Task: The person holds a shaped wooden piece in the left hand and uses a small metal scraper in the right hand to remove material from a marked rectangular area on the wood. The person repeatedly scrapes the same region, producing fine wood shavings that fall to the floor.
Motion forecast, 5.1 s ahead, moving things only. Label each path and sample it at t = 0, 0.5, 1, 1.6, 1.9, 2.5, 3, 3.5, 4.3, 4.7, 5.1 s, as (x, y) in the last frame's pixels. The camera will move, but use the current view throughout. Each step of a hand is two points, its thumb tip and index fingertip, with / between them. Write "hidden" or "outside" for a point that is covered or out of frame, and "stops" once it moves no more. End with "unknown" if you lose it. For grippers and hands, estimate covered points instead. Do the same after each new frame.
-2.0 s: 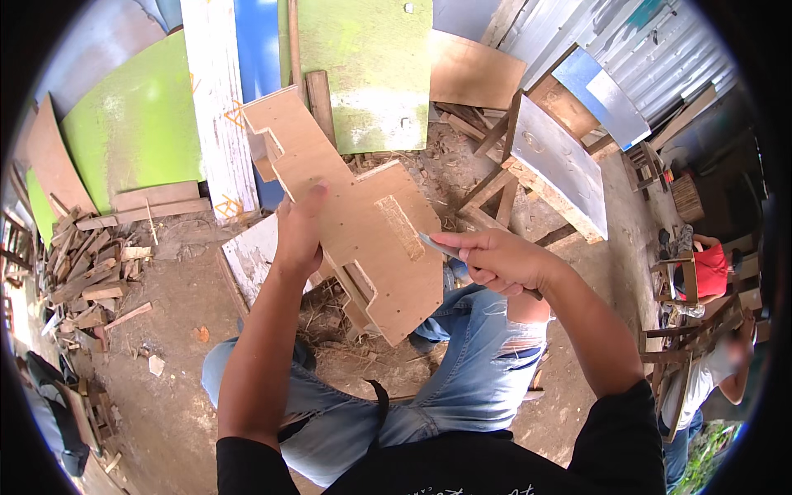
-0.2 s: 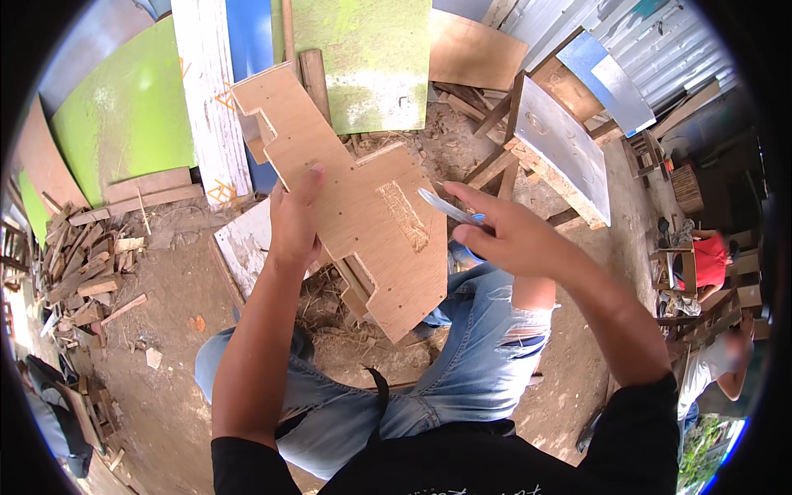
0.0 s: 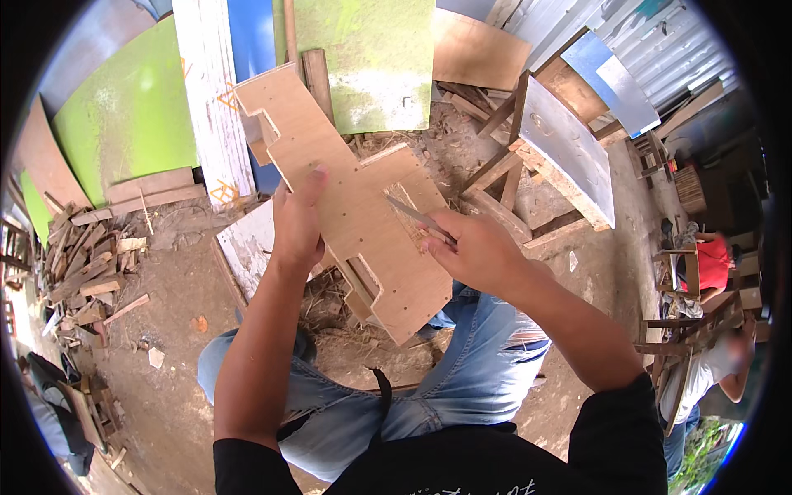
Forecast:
small metal scraper knife: (423, 220) (494, 182) (463, 236) (453, 221) (438, 199) (437, 191) (431, 188) (440, 201) (435, 201) (443, 201) (446, 211)
right hand: (430, 243)/(431, 228) (481, 201)/(485, 198) (476, 249)/(452, 217) (471, 238)/(443, 197) (457, 206)/(425, 175) (471, 210)/(427, 181) (459, 192)/(412, 173) (460, 207)/(420, 178) (452, 212)/(415, 176) (461, 218)/(426, 187) (457, 220)/(433, 177)

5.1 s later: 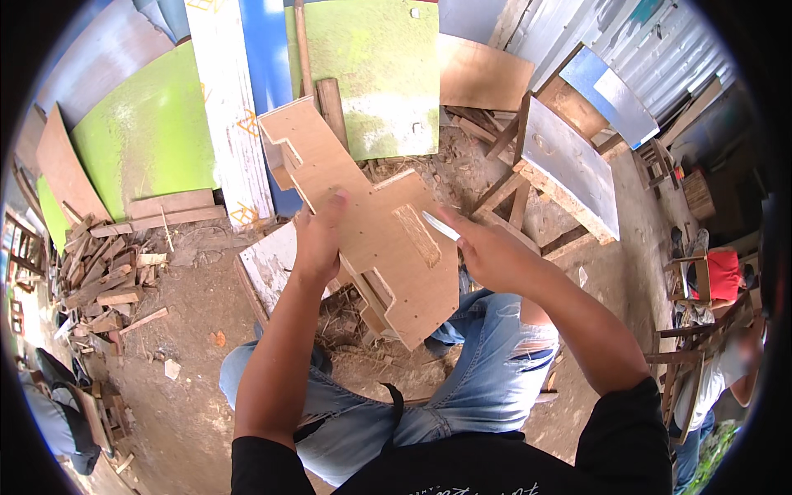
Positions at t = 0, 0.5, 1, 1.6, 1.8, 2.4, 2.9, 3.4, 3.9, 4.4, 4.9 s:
small metal scraper knife: (453, 235) (447, 236) (441, 241) (447, 238) (456, 239) (454, 233) (447, 232) (448, 229) (450, 233) (436, 203) (476, 198)
right hand: (463, 243)/(440, 205) (470, 259)/(437, 218) (464, 268)/(433, 221) (454, 242)/(435, 209) (465, 251)/(458, 245) (466, 242)/(472, 244) (453, 239)/(461, 245) (458, 235)/(461, 241) (456, 243)/(459, 256) (423, 217)/(436, 210) (480, 209)/(473, 181)

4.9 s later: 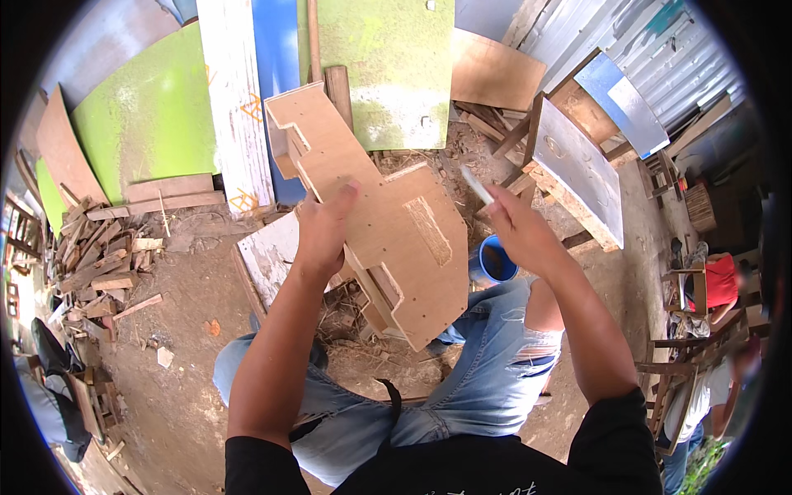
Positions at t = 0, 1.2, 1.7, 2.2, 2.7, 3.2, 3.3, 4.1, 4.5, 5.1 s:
small metal scraper knife: (488, 198) (459, 244) (449, 236) (449, 232) (457, 232) (454, 237) (457, 235) (465, 248) (458, 248) (454, 245)
right hand: (491, 209)/(486, 180) (472, 265)/(473, 261) (477, 269)/(453, 222) (474, 263)/(446, 220) (473, 246)/(448, 212) (468, 253)/(442, 213) (468, 248)/(441, 209) (482, 266)/(458, 229) (488, 287)/(459, 239) (471, 269)/(444, 227)

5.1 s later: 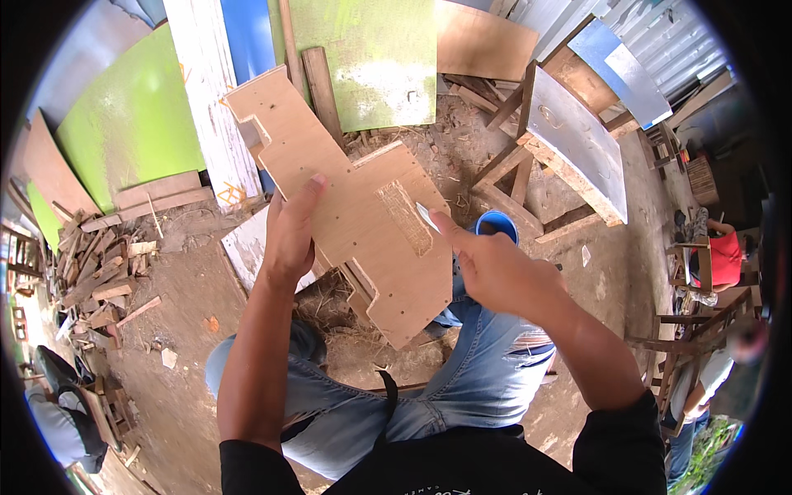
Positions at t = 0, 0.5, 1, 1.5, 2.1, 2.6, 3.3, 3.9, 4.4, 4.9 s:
small metal scraper knife: (441, 229) (454, 235) (449, 240) (444, 235) (453, 237) (447, 236) (452, 236) (431, 189) (484, 166) (465, 236)
right hand: (460, 254)/(429, 210) (465, 246)/(437, 206) (479, 277)/(446, 229) (476, 280)/(446, 232) (471, 258)/(444, 219) (464, 257)/(436, 216) (463, 247)/(436, 212) (421, 211)/(427, 190) (461, 191)/(464, 194) (487, 257)/(462, 216)

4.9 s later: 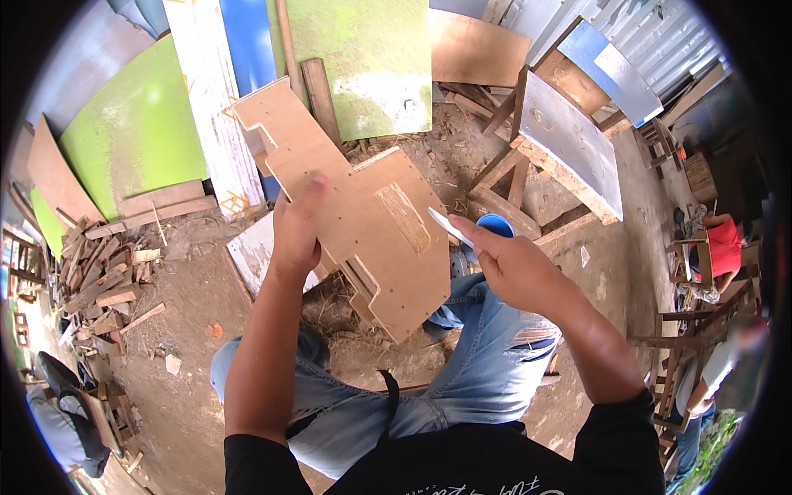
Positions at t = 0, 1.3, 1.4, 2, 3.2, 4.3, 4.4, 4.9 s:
small metal scraper knife: (460, 235) (442, 242) (447, 240) (465, 246) (488, 179) (439, 206) stops
right hand: (482, 255)/(458, 216) (492, 277)/(455, 241) (491, 275)/(453, 240) (490, 259)/(451, 232) (487, 194)/(487, 175) (457, 216)/(428, 186) (455, 211)/(425, 182) (450, 206)/(420, 182)

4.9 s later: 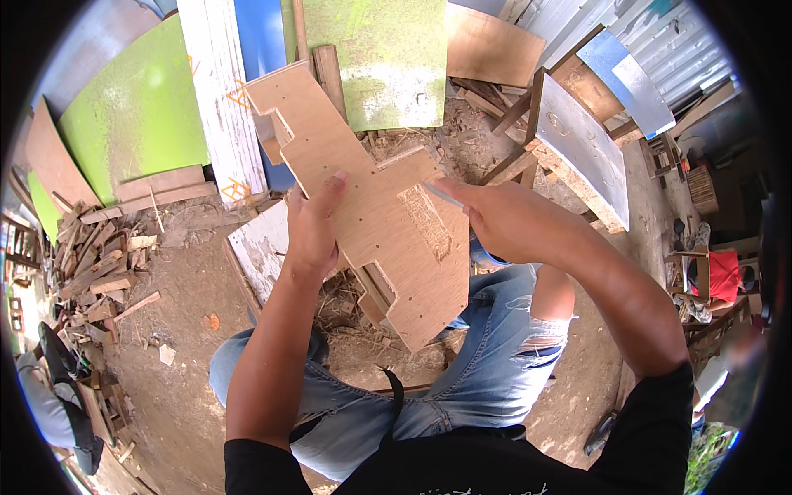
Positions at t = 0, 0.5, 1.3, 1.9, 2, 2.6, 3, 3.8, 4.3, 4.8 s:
small metal scraper knife: (457, 203) (456, 202) (458, 202) (458, 210) (459, 210) (453, 209) (463, 210) (455, 221) (467, 222) (457, 210)
right hand: (471, 209)/(440, 182) (476, 212)/(441, 185) (480, 206)/(442, 186) (478, 222)/(448, 195) (478, 223)/(449, 196) (478, 224)/(443, 192) (478, 219)/(443, 194) (488, 257)/(457, 207) (487, 232)/(449, 205) (471, 216)/(439, 186)

